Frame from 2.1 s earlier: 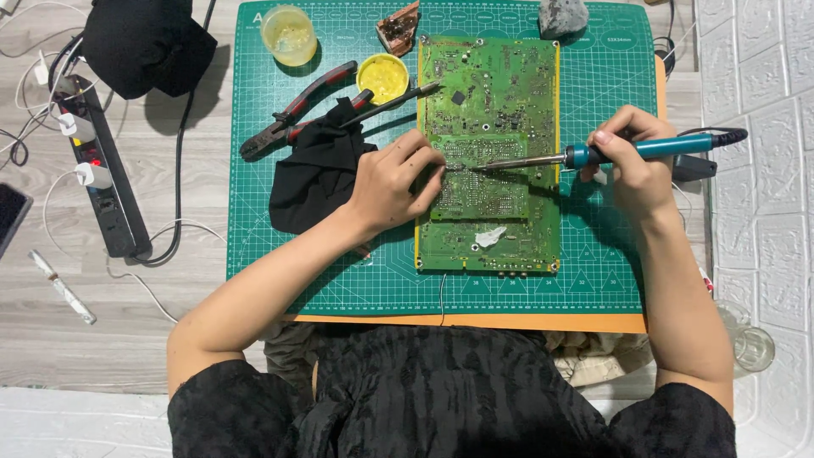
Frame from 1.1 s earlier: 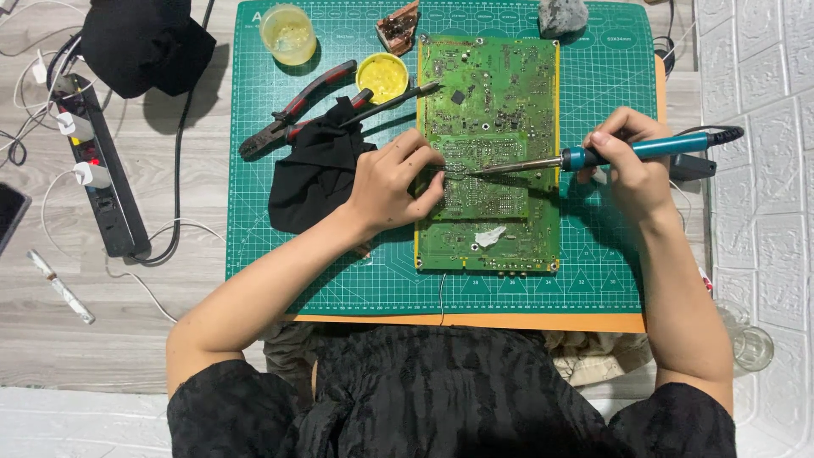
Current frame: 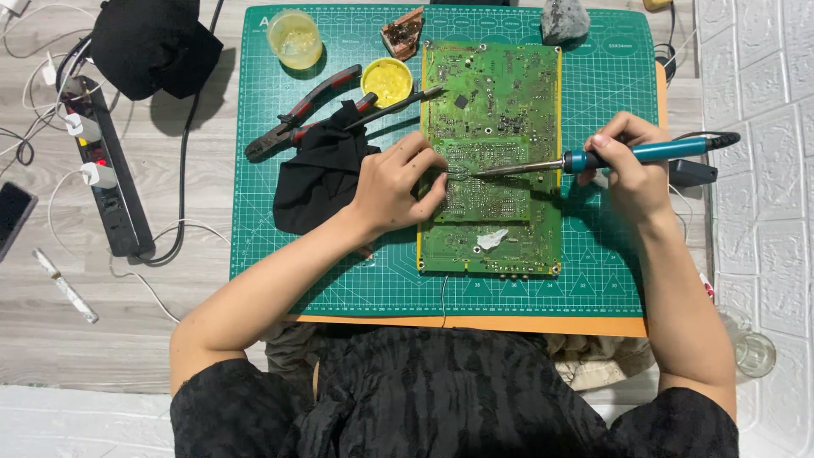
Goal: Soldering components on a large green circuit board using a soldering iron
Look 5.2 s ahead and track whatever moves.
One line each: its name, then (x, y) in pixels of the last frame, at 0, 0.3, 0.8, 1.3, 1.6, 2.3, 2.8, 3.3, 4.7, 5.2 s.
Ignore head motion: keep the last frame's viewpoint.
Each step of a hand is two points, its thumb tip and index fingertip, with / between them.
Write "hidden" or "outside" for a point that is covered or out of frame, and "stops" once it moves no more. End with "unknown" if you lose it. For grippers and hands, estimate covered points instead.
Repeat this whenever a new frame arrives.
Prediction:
thin solder wire: (454, 173) (454, 171) (455, 172) (455, 169) (455, 170) (454, 170) (456, 169) (454, 169) (448, 166) (445, 156)
left hand: (442, 168)/(438, 168) (443, 168)/(437, 167) (443, 169)/(437, 166) (446, 168)/(438, 165) (445, 168)/(440, 164) (446, 166)/(440, 162) (445, 168)/(441, 164) (444, 167)/(439, 162) (439, 164)/(432, 159) (445, 160)/(440, 150)

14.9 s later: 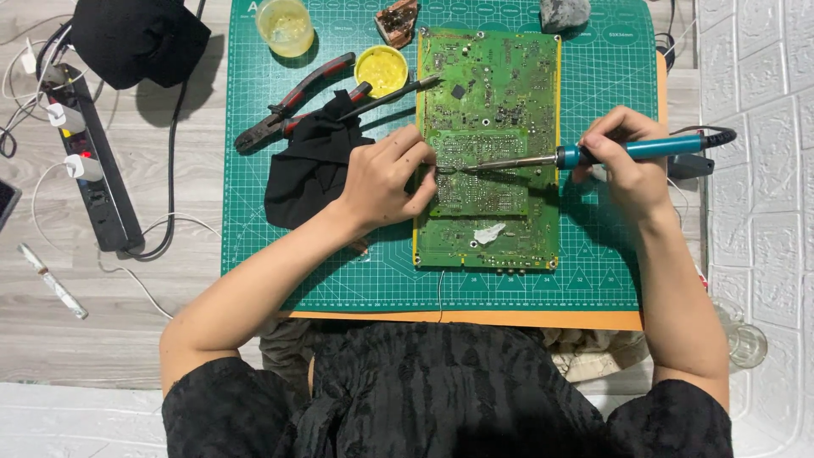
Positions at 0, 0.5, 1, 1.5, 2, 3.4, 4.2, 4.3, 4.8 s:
teal soldering iron: (598, 153) (596, 151) (589, 148) stops
right hand: (587, 135)/(592, 148) (587, 131)/(592, 147) (564, 119)/(573, 137) (597, 110)/(578, 142) (588, 111)/(582, 135) (588, 114)/(586, 141) stops

